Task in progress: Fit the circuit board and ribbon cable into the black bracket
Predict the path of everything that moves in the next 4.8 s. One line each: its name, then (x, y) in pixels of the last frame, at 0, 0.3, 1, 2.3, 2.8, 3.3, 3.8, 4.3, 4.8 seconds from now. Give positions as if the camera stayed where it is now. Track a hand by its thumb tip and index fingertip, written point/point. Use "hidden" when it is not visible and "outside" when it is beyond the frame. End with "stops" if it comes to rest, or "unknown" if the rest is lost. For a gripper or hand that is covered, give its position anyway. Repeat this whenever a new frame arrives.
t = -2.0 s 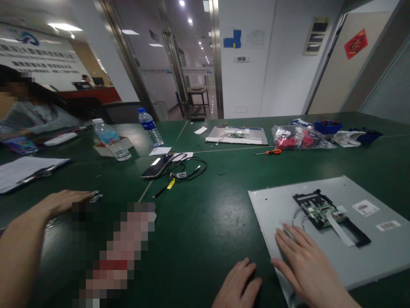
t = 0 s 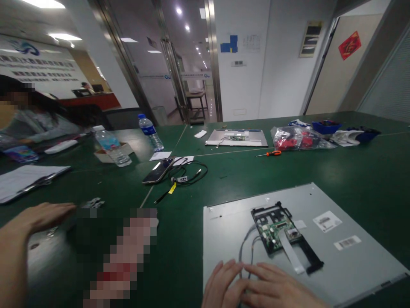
large gray metal display panel: (290, 244) (293, 245) (262, 260) (255, 255) stops
black bracket with green circuit board: (278, 231) (280, 230) (255, 239) (254, 233) (251, 230) stops
white flat ribbon cable: (291, 254) (288, 242) (263, 264) (259, 266) (256, 259) (257, 261) (260, 265) stops
right hand: outside/(238, 303) outside/(271, 275) (311, 260)/(297, 232) (285, 263)/(271, 250) (271, 291)/(254, 266) (270, 284)/(255, 266) (272, 276)/(258, 263) (270, 265)/(256, 252) (265, 272)/(253, 256)

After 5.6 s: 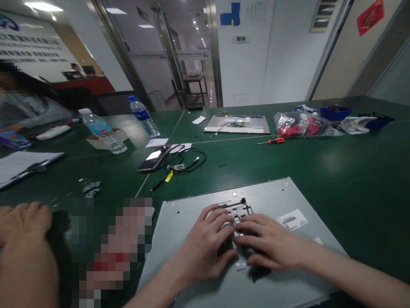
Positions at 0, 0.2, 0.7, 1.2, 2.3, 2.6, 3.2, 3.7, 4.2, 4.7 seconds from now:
right hand: (247, 263)/(234, 244) (248, 261)/(236, 243) (249, 240)/(245, 234) (249, 248)/(237, 234) (249, 239)/(241, 228) (249, 256)/(238, 246) (250, 262)/(243, 258) (251, 260)/(241, 254) stops

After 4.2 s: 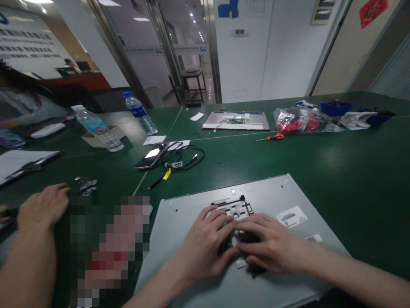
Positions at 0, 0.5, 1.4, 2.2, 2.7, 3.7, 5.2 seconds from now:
left hand: (239, 248)/(243, 231) (238, 249)/(241, 230) (235, 256)/(240, 228) (236, 255)/(239, 231) (234, 244)/(237, 233) (237, 246)/(240, 233) (238, 250)/(239, 228)
right hand: (248, 257)/(237, 252) (248, 257)/(238, 251) (250, 250)/(252, 252) (248, 262)/(236, 254) (249, 259)/(228, 250) (249, 256)/(236, 252) (251, 232)/(242, 225)

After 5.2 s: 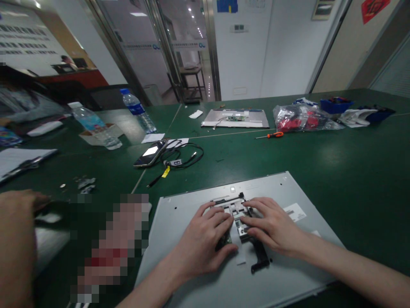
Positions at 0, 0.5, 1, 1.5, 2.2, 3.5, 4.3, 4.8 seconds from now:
left hand: (237, 246)/(238, 225) (237, 245)/(238, 225) (236, 248)/(238, 224) (237, 247)/(239, 224) (237, 246)/(239, 222) (236, 248)/(237, 240) (236, 247)/(236, 242) (237, 246)/(237, 239)
right hand: (249, 228)/(241, 221) (248, 249)/(237, 244) (247, 252)/(237, 247) (248, 251)/(236, 248) (246, 252)/(236, 246) (247, 256)/(235, 251) (249, 255)/(240, 254) (247, 249)/(246, 250)

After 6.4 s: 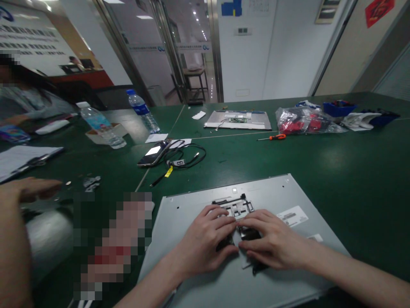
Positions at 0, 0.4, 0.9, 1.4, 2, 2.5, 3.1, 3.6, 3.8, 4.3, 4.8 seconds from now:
right hand: (248, 254)/(239, 250) (248, 256)/(237, 252) (250, 253)/(238, 247) (249, 251)/(241, 248) (254, 241)/(255, 242) (250, 257)/(242, 249) (258, 227)/(265, 230) (256, 232)/(263, 235) (255, 236)/(259, 236) (255, 237)/(251, 230) (254, 242)/(248, 232)

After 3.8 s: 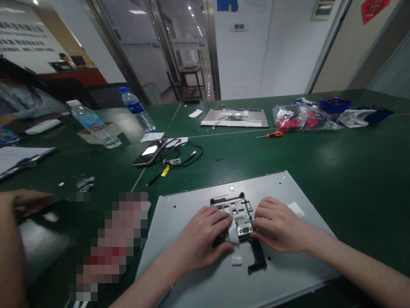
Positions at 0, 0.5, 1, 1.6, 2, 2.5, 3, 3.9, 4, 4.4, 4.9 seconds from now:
left hand: (235, 246)/(237, 225) (238, 248)/(238, 223) (236, 248)/(239, 222) (235, 241)/(239, 224) (235, 242)/(238, 239) (235, 245)/(238, 241) (237, 246)/(237, 241) (236, 238)/(238, 237) stops
right hand: (252, 232)/(256, 232) (252, 234)/(248, 227) (251, 238)/(245, 228) (247, 261)/(235, 246) (246, 259)/(235, 245) (248, 256)/(239, 250) (249, 260)/(244, 255) (247, 256)/(235, 248) (247, 257)/(234, 248) (248, 257)/(238, 249) (248, 274)/(244, 262)

